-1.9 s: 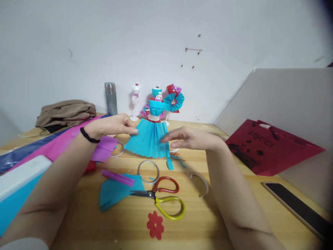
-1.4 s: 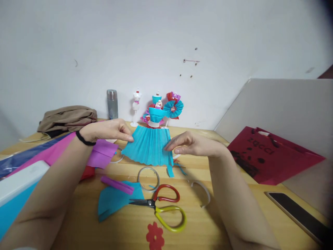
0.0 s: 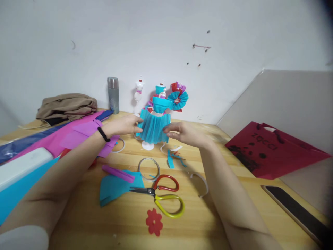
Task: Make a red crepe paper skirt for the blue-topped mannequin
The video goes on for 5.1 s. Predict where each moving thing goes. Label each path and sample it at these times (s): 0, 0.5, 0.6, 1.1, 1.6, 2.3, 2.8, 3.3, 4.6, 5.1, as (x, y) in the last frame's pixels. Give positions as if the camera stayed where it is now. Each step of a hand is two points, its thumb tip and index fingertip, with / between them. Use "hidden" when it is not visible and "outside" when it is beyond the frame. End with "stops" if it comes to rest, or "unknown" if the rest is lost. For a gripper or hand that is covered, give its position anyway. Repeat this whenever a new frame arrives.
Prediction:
pleated blue crepe paper: (153, 128) (154, 127) (154, 128) (154, 127) (154, 128) (153, 128) (152, 128) (153, 128) (152, 132) (142, 136)
left hand: (141, 130)/(141, 127) (144, 131)/(145, 127) (144, 130)/(145, 126) (145, 131)/(146, 126) (146, 130)/(148, 124) (153, 130)/(154, 124) (156, 126)/(158, 118) (156, 125)/(159, 118) (147, 129)/(146, 130) (138, 133)/(133, 132)
right hand: (166, 134)/(163, 136) (164, 134)/(163, 137) (164, 134)/(163, 137) (164, 133)/(163, 136) (163, 133)/(165, 137) (161, 135)/(160, 133) (160, 135)/(160, 133) (160, 135)/(159, 133) (167, 134)/(168, 136) (166, 145)/(166, 148)

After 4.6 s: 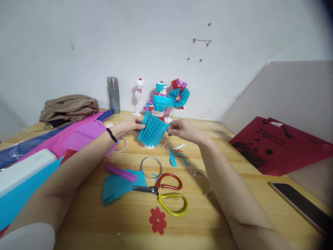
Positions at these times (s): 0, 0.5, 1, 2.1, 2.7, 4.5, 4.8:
pleated blue crepe paper: (153, 131) (143, 135) (128, 119) (130, 138) (129, 140) (133, 134) (135, 120)
left hand: (148, 128)/(148, 129) (139, 132)/(135, 131) (122, 114)/(120, 115) (120, 130)/(115, 129) (118, 131)/(117, 130) (132, 134)/(131, 135) (140, 121)/(137, 122)
right hand: (168, 132)/(170, 134) (168, 144)/(169, 146) (167, 151)/(166, 153) (164, 153)/(166, 155) (161, 158)/(160, 162) (157, 159)/(161, 162) (150, 150)/(148, 149)

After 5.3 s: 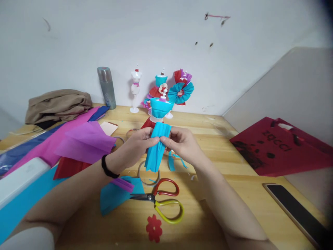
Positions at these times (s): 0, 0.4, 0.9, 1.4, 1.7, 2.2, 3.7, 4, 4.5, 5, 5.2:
pleated blue crepe paper: (158, 147) (159, 146) (162, 160) (161, 154) (163, 162) (163, 157) (164, 161) (164, 161) (162, 159) (157, 160) (157, 158)
left hand: (166, 138)/(164, 138) (167, 140)/(162, 136) (173, 155)/(172, 151) (170, 149)/(172, 146) (172, 150)/(174, 151) (168, 140)/(169, 143) (167, 139)/(168, 143) (170, 143)/(171, 143) (171, 145)/(170, 147) (168, 141)/(166, 146) (170, 144)/(167, 145)
right hand: (156, 138)/(161, 142) (159, 139)/(166, 143) (164, 155)/(174, 155) (167, 154)/(175, 155) (168, 153)/(168, 150) (170, 144)/(175, 142) (165, 143)/(175, 145) (165, 142)/(176, 144) (163, 144)/(173, 146) (161, 144)/(171, 149) (162, 144)/(170, 150)

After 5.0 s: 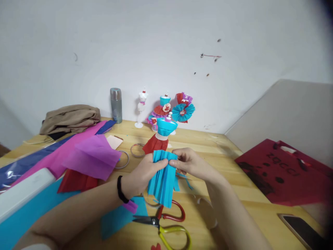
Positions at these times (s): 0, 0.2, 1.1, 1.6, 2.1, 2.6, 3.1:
pleated blue crepe paper: (163, 178) (163, 176) (163, 170) (163, 168) (161, 163) (159, 169) hidden
left hand: (175, 159)/(172, 164) (177, 162)/(173, 163) (171, 154)/(171, 154) (175, 162)/(173, 157) unknown
right hand: (168, 162)/(176, 168) (169, 162)/(176, 168) (167, 162)/(171, 160) (166, 159)/(173, 158) (167, 153)/(174, 153) (164, 158)/(168, 159) (162, 161)/(167, 164)

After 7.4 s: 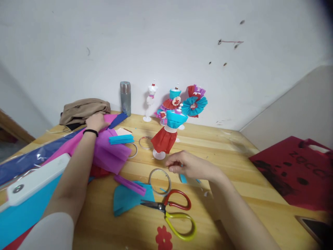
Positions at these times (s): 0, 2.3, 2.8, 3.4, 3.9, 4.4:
large pink crepe paper sheet: (73, 142) hidden hidden (135, 151) (137, 167) (137, 165)
right hand: (170, 169)/(174, 173) (170, 169)/(172, 174) (181, 159)/(167, 136) (185, 144)/(181, 125) (184, 167)/(173, 162) (187, 160)/(182, 163)

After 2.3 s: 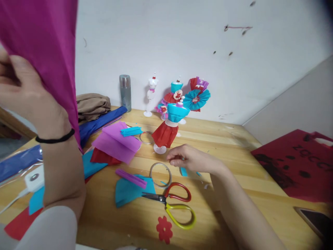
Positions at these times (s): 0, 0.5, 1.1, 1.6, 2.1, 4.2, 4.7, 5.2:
large pink crepe paper sheet: hidden hidden (136, 145) (138, 160) (138, 159) hidden hidden (214, 163)
right hand: (171, 163)/(173, 167) (182, 152)/(168, 130) (186, 138)/(183, 119) (185, 160)/(174, 156) (188, 153)/(183, 156) (167, 156)/(164, 155) unknown

